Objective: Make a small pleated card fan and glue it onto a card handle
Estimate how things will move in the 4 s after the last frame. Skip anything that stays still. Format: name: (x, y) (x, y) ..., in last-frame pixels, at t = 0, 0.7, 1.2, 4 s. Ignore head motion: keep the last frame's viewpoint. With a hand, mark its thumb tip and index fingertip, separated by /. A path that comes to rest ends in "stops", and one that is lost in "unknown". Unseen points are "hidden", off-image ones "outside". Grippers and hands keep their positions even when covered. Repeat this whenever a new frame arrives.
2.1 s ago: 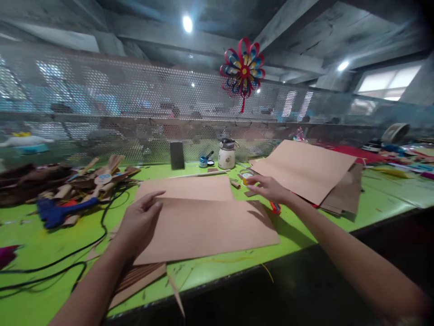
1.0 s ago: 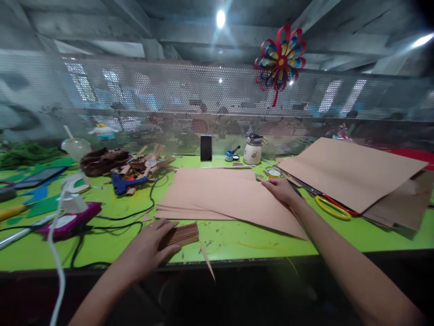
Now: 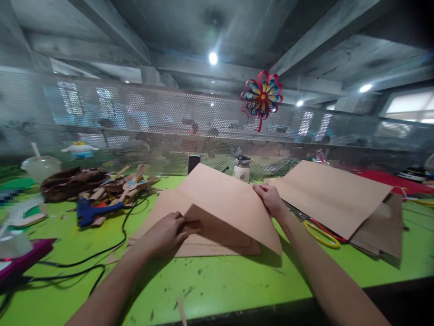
flat brown card strip with blue mark: (227, 201) (242, 207) hidden (211, 229)
pleated brown card: (188, 239) (192, 225) hidden (153, 257)

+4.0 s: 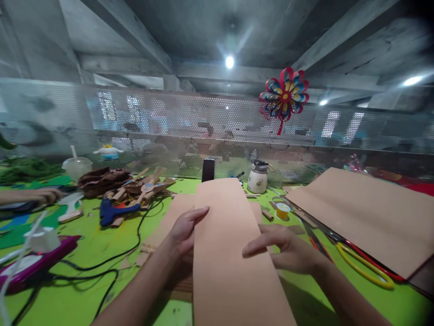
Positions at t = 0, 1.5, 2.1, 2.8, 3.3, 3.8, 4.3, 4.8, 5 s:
flat brown card strip with blue mark: (227, 244) (230, 215) (226, 221) (233, 232) (236, 238) (236, 238) (244, 245) (245, 265) (236, 257)
left hand: (211, 211)/(221, 209) (208, 201)/(217, 200) (217, 208)/(214, 204) unknown
right hand: (254, 264)/(243, 258) (248, 218)/(244, 219) (243, 226)/(239, 223) (251, 216)/(248, 220) (252, 212)/(255, 229) (252, 211)/(255, 228) (255, 215)/(256, 227) (233, 225)/(250, 231) (234, 223)/(234, 223)

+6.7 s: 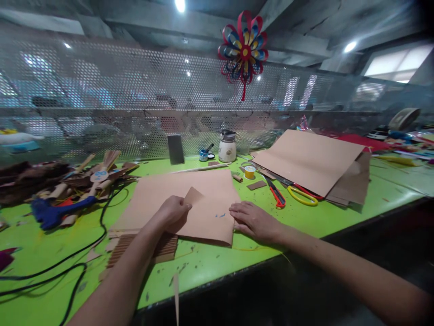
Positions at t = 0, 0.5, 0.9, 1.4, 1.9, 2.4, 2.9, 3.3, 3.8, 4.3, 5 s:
flat brown card strip with blue mark: (209, 216) (208, 217) (210, 221) (212, 220) (211, 224) (212, 232) (218, 188) (212, 183) (206, 183) stops
right hand: (233, 227)/(228, 216) (238, 212)/(234, 205) (242, 205)/(238, 203) (219, 193)/(221, 193) (218, 195)/(216, 198) (219, 203)/(224, 206) (233, 174)/(234, 179) (233, 180)/(232, 181) (229, 199)/(225, 195) (232, 207)/(229, 207) (226, 196)/(229, 198)

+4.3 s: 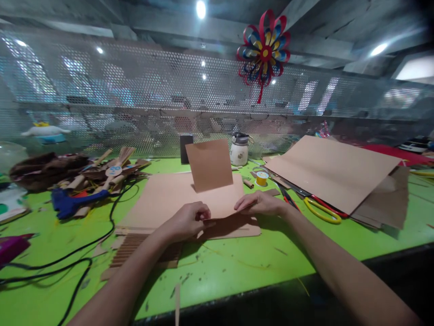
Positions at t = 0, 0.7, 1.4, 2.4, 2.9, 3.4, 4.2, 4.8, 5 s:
left hand: (212, 222)/(207, 223) (208, 212)/(201, 224) (206, 209)/(201, 216) (224, 227)/(222, 225) (232, 244)/(225, 220) (231, 244)/(223, 218) (231, 243)/(224, 217) (235, 245)/(224, 218) (235, 243)/(225, 220)
right hand: (241, 214)/(238, 214) (235, 201)/(238, 203) (235, 201)/(239, 202) (235, 203)/(239, 201) (235, 200)/(241, 207) (237, 201)/(242, 206) (236, 203)/(241, 204) (234, 202)/(232, 199) (227, 222)/(224, 220)

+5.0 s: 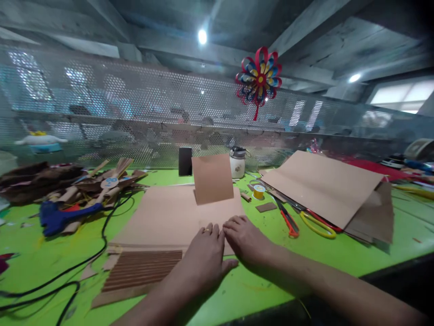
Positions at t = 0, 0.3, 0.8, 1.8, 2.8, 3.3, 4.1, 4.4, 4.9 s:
flat brown card strip with blue mark: (215, 197) (214, 198) (213, 198) (214, 198) (215, 198) (214, 200) (216, 205) (217, 207) (219, 207)
orange utility knife: (287, 219) (287, 219) (287, 219) (287, 219) (287, 219) (287, 219) (267, 215) (258, 233) (259, 237)
left hand: (234, 261)/(224, 236) (232, 258)/(223, 238) (233, 255)/(221, 242) (225, 251)/(210, 245) (213, 228)/(206, 230) (218, 232)/(211, 227) (214, 231)/(208, 234) (214, 232)/(210, 231) (224, 233)/(227, 235)
right hand: (226, 237)/(223, 236) (227, 240)/(226, 238) (242, 234)/(239, 232) (231, 239)/(232, 240) (238, 217)/(238, 212) (286, 211)/(287, 209) (269, 226)/(268, 221) (263, 238)/(257, 233) (264, 241)/(256, 237)

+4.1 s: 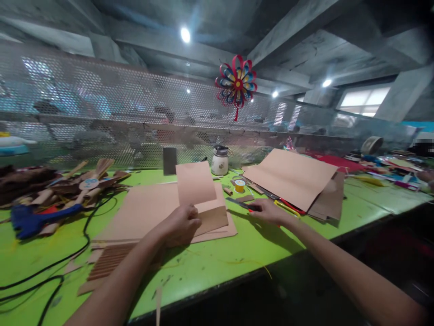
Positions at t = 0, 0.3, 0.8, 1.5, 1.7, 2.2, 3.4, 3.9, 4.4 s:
orange utility knife: (245, 206) (238, 221) (238, 225) (237, 227) (238, 228) (235, 229) (239, 230) (229, 232) (226, 235)
left hand: (198, 222)/(192, 225) (198, 224)/(194, 224) (207, 224)/(210, 226) stops
right hand: (247, 215)/(247, 211) (241, 225)/(237, 222) (242, 228)/(236, 225) (244, 229)/(237, 226) (243, 231)/(237, 228) (238, 232)/(234, 228) (240, 235)/(237, 231) (234, 236)/(230, 229) (233, 239)/(232, 236)

